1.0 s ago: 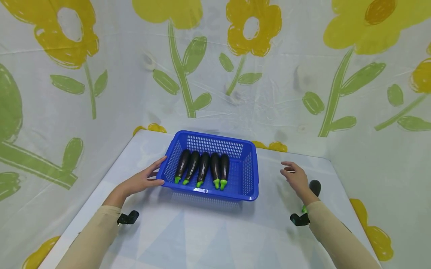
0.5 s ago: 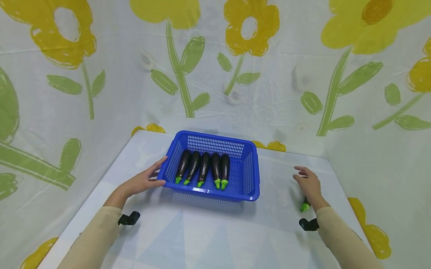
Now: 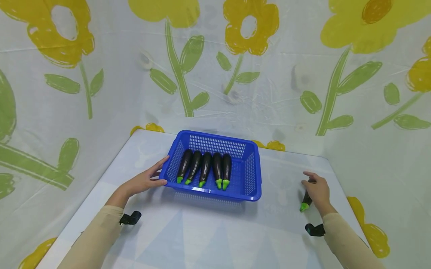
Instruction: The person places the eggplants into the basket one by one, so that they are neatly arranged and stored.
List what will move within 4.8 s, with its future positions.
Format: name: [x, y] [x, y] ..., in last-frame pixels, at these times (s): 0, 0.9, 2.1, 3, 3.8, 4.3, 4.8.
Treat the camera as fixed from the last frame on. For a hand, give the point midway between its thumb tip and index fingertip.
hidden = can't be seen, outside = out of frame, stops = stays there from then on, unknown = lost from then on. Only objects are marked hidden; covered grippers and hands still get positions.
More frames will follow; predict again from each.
dark purple eggplant with green stem: [308, 195] [310, 194] [299, 189] [284, 177] [274, 167] [266, 163] [249, 162]
right hand: [304, 178] [311, 183] [300, 178] [284, 165] [274, 155] [265, 151] [247, 149]

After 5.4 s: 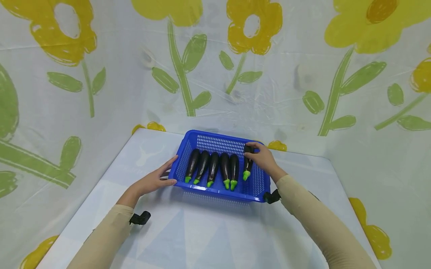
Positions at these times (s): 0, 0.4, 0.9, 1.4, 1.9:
dark purple eggplant with green stem: [248, 162] [246, 164] [244, 168] [243, 172] [245, 174]
right hand: [245, 149] [242, 152] [240, 156] [240, 160] [241, 159]

